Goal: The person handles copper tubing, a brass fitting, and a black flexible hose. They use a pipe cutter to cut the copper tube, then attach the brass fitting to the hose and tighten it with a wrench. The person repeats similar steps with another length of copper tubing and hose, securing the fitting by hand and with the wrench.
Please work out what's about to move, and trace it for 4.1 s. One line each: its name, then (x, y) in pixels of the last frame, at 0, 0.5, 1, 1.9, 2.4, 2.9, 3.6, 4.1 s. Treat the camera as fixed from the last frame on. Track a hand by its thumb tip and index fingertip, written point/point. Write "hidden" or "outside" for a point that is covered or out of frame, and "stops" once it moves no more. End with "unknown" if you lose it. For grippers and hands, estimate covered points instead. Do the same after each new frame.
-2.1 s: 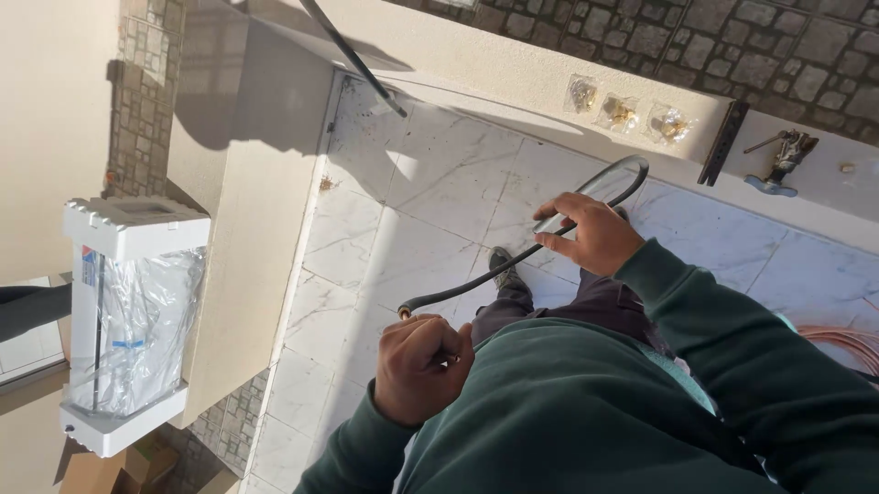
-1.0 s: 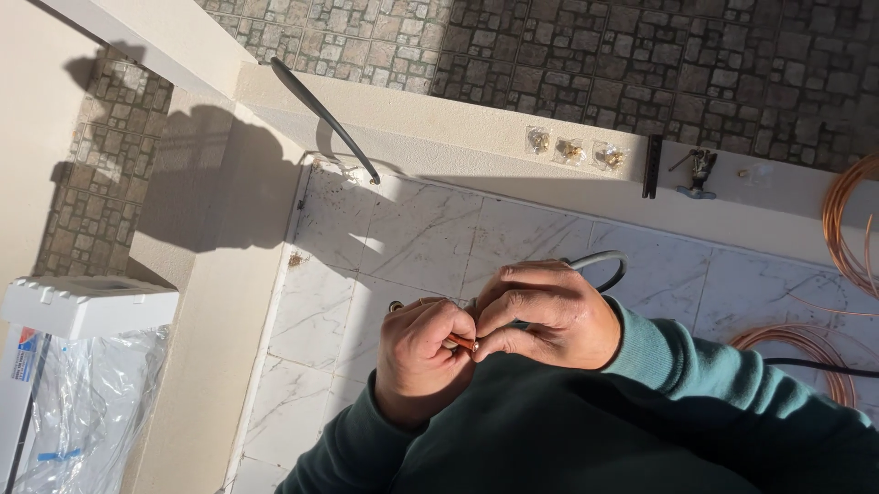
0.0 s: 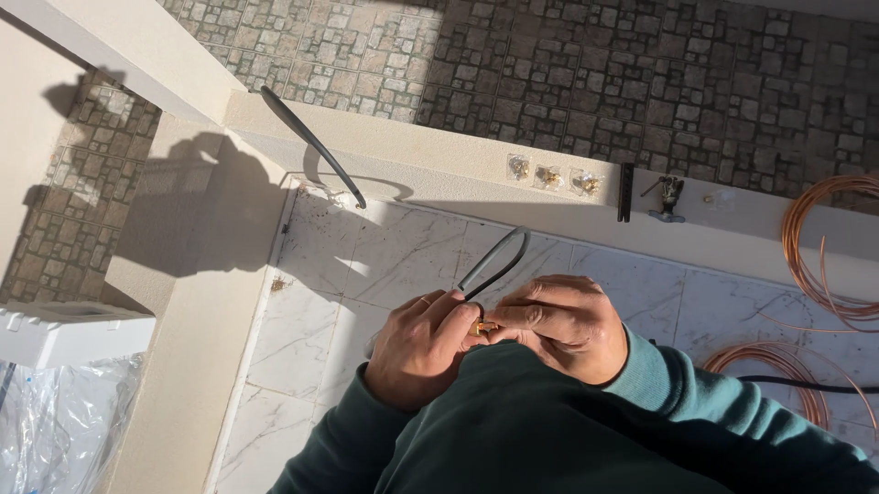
copper tube in black foam sleeve: (497, 274) (542, 271) (551, 290) (479, 232) (462, 310) (535, 296) (419, 288) (348, 136)
brass flare nut: (483, 325) (494, 333) (515, 257) (501, 267) (503, 301) (483, 326) hidden hidden
left hand: (475, 328)/(461, 317) (512, 347)/(505, 299) (500, 276)/(536, 247) (430, 297)/(415, 272) (447, 297)/(430, 290) (466, 323)/(429, 294) (90, 189)/(109, 155) (389, 218)/(429, 222)
right hand: (498, 342)/(499, 314) (464, 346)/(438, 290) (413, 288)/(400, 264) (472, 311)/(445, 274) (526, 302)/(492, 256) (526, 266)/(517, 213) (503, 272)/(525, 260) (443, 292)/(448, 294)

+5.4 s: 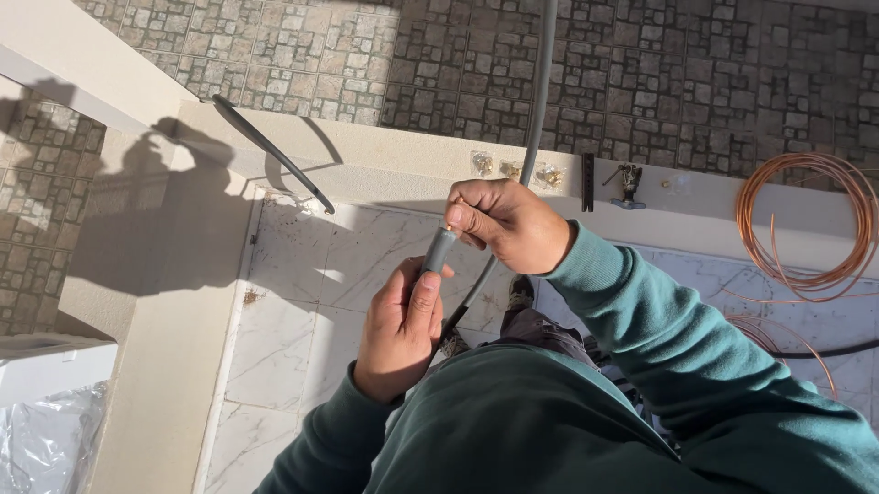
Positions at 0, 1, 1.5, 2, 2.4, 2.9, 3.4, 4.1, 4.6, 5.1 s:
copper tube in black foam sleeve: (474, 291) (636, 301) (683, 241) (575, 235) (506, 249) (541, 226) (593, 192) (647, 175) (715, 246) (720, 248)
brass flare nut: hidden hidden hidden (836, 181) (710, 242) hidden hidden hidden hidden hidden
brass flare nut: (665, 182) (665, 182) (665, 182) (665, 182) (639, 180) (690, 193) (612, 206) hidden hidden hidden
left hand: (428, 271)/(443, 284) (479, 289)/(459, 287) (510, 241)/(499, 236) (471, 255)/(452, 253) (441, 275)/(426, 272) (489, 250)/(470, 247) (537, 218)/(525, 218) (570, 225)/(567, 184) (524, 225)/(512, 210) (559, 242)/(531, 227)
right hand: (451, 211)/(455, 235) (486, 279)/(486, 295) (562, 233)/(554, 237) (703, 252)/(698, 252) (637, 192)/(634, 187) (680, 210)/(689, 207) (608, 232)/(597, 228) (557, 220)/(554, 229) (565, 224)/(575, 262) (576, 230)/(572, 265)

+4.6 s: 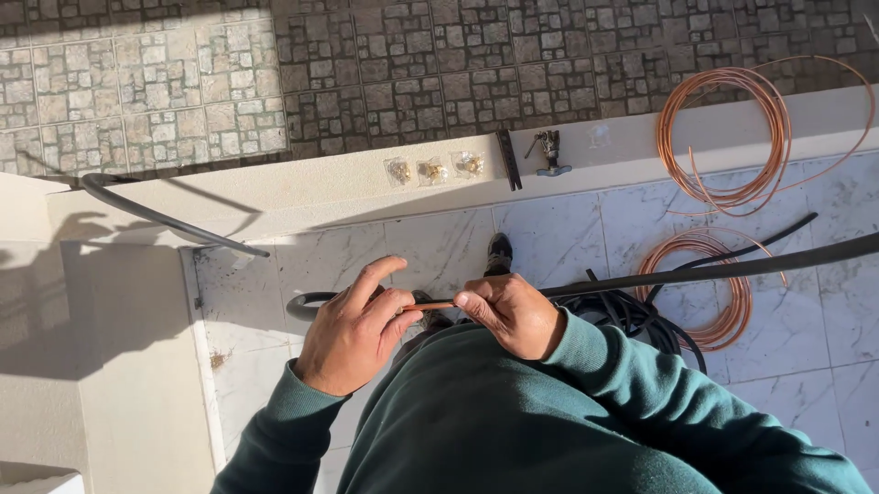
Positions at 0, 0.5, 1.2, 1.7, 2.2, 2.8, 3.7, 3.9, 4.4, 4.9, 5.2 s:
copper tube in black foam sleeve: (591, 287) (603, 265) (555, 248) (542, 215) (472, 212) (486, 206) (561, 263) (556, 277) (560, 291) (568, 292) (584, 277)
hinged metal flaring bar with holes: (510, 159) (510, 159) (510, 159) (510, 159) (476, 139) (478, 149) (395, 326) (383, 339) (374, 335) (386, 329) (382, 328)
left hand: (417, 316)/(402, 306) (459, 307)/(430, 298) (484, 309)/(454, 314) (469, 284)/(440, 294) (453, 289)/(424, 297) (426, 280)/(395, 297) (421, 343)/(420, 330) (419, 353)/(422, 338) (409, 356)/(417, 333) (422, 349)/(430, 338) (419, 350)/(426, 341)
right hand: (457, 296)/(478, 319) (471, 289)/(480, 311) (490, 301)/(502, 306) (482, 261)/(478, 261) (469, 166)/(488, 158) (488, 174)/(473, 177) (438, 364)/(409, 317) (418, 391)/(400, 320) (410, 384)/(399, 323) (421, 374)/(407, 316) (414, 381)/(398, 325)

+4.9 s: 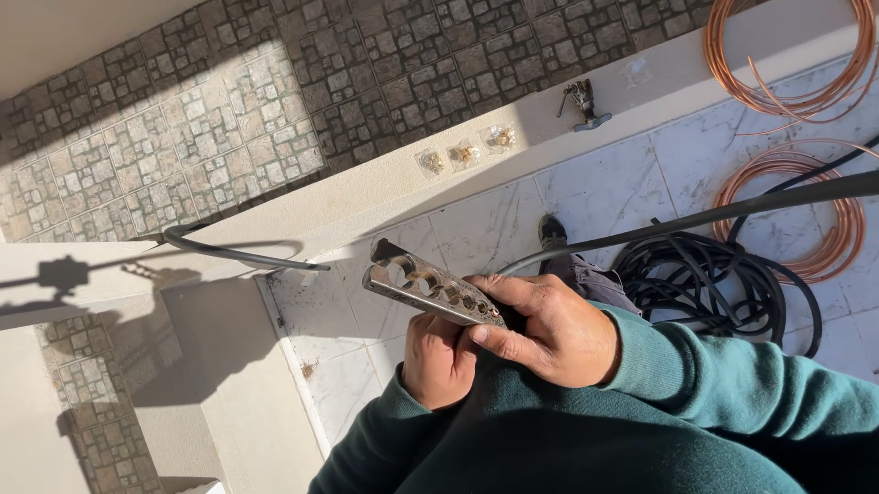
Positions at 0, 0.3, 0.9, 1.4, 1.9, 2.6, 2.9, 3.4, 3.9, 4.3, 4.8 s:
copper tube in black foam sleeve: (618, 239) (633, 219) (643, 230) (643, 228) (653, 213) (705, 201) (700, 196) (659, 153) (588, 75) (600, 68) (603, 68)
hinged metal flaring bar with holes: (435, 288) (430, 285) (428, 279) (427, 279) (430, 277) (422, 253) (421, 243) (435, 219) (460, 160) (457, 159) (431, 168)
flaring yoke with silver T-handle: (585, 103) (585, 103) (585, 103) (585, 103) (585, 103) (585, 103) (585, 103) (585, 103) (550, 112) (539, 106) (553, 158)
left hand: (478, 322)/(485, 311) (476, 323)/(481, 315) (472, 320)/(477, 314) (468, 323)/(474, 312) (404, 307)/(439, 274) (325, 198)/(389, 227) (325, 190)/(387, 217) (340, 198)/(399, 210) (363, 185)/(414, 191) (366, 195)/(418, 188) (330, 197)/(399, 186)
right hand: (478, 334)/(456, 284) (472, 340)/(449, 293) (466, 337)/(445, 294) (467, 335)/(445, 293) (469, 329)/(458, 292) (438, 290)/(445, 269) (438, 279)/(445, 258) (507, 201)/(503, 203) (542, 136)/(564, 126) (532, 135)/(532, 145) (578, 163)/(530, 209)

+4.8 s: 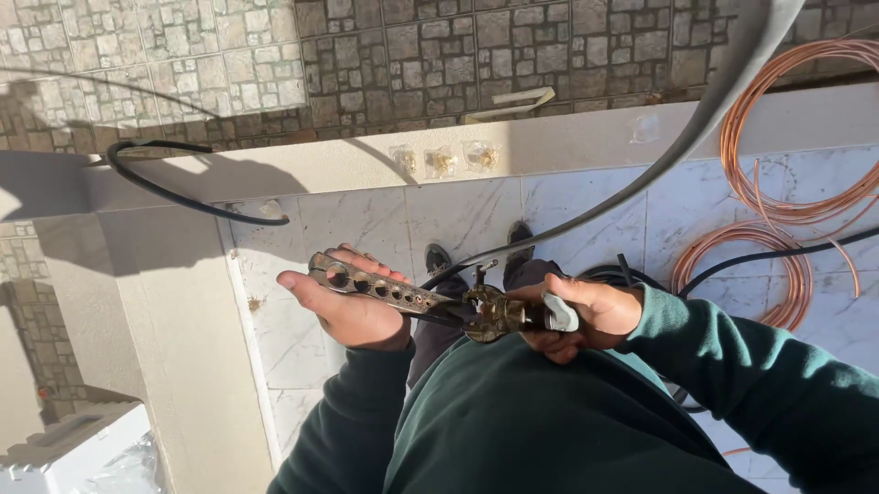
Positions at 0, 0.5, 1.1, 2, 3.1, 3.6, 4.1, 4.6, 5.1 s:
copper tube in black foam sleeve: (604, 206) (543, 266) (626, 361) (453, 309) (486, 261) (501, 250) (470, 253) (480, 249) (494, 271)
hinged metal flaring bar with holes: (385, 288) (359, 320) (357, 355) (390, 435) (403, 466) (398, 487) (411, 487) (405, 465) (393, 438)
flaring yoke with silver T-handle: (511, 314) (459, 354) (429, 398) (445, 409) (442, 418) (444, 416) (448, 417) (440, 425) (444, 403)
left hand: (275, 286)/(357, 271) (254, 322)/(354, 307) (321, 345)/(379, 329) (394, 470)/(399, 390) outside/(409, 427) outside/(409, 438) outside/(421, 440) outside/(415, 423) (408, 493)/(406, 407)
right hand: (548, 293)/(493, 308) (512, 346)/(472, 335) (476, 349)/(456, 364) (492, 362)/(445, 352) (481, 386)/(455, 375) (484, 380)/(463, 374) (491, 379)/(466, 374) (505, 376)/(484, 360) (496, 330)/(474, 309)

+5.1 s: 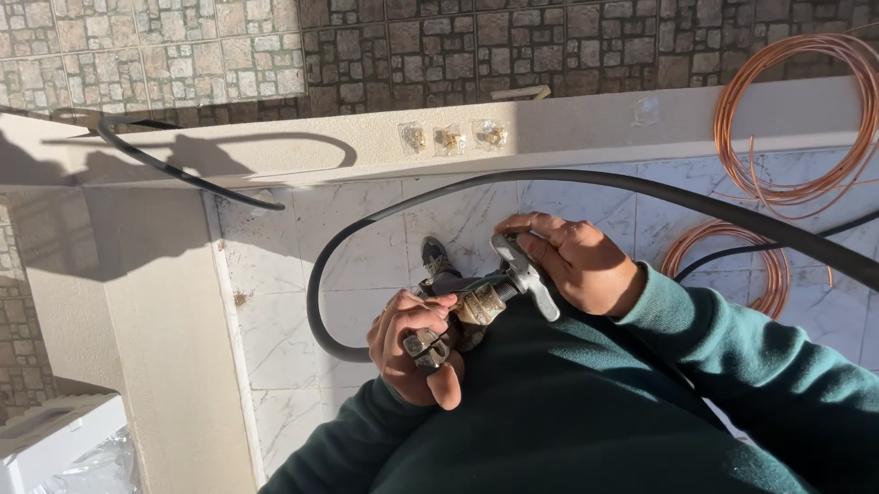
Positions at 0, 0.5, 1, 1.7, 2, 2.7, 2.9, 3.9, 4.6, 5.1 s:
copper tube in black foam sleeve: (536, 174) (520, 175) (521, 147) (500, 112) (520, 129) (536, 116) (540, 126) (557, 131) (555, 148) (547, 142)
hinged metal flaring bar with holes: (429, 344) (426, 342) (434, 364) (454, 351) (450, 348) (445, 339) (446, 339) (443, 342) (450, 343) (451, 338)
left hand: (451, 389)/(437, 320) (444, 378)/(435, 316) (456, 414)/(441, 335) (484, 342)/(458, 312) (483, 338)/(457, 310) (479, 338)/(454, 302) (482, 339)/(456, 305) (480, 342)/(456, 304) (484, 343)/(463, 302) (484, 338)/(466, 299)
right hand: (524, 249)/(501, 230) (523, 260)/(515, 250) (501, 292)/(500, 272) (511, 280)/(510, 262) (506, 284)/(504, 270) (505, 278)/(503, 270) (507, 277)/(502, 267) (554, 275)/(522, 250) (554, 264)/(526, 231) (552, 274)/(531, 248)

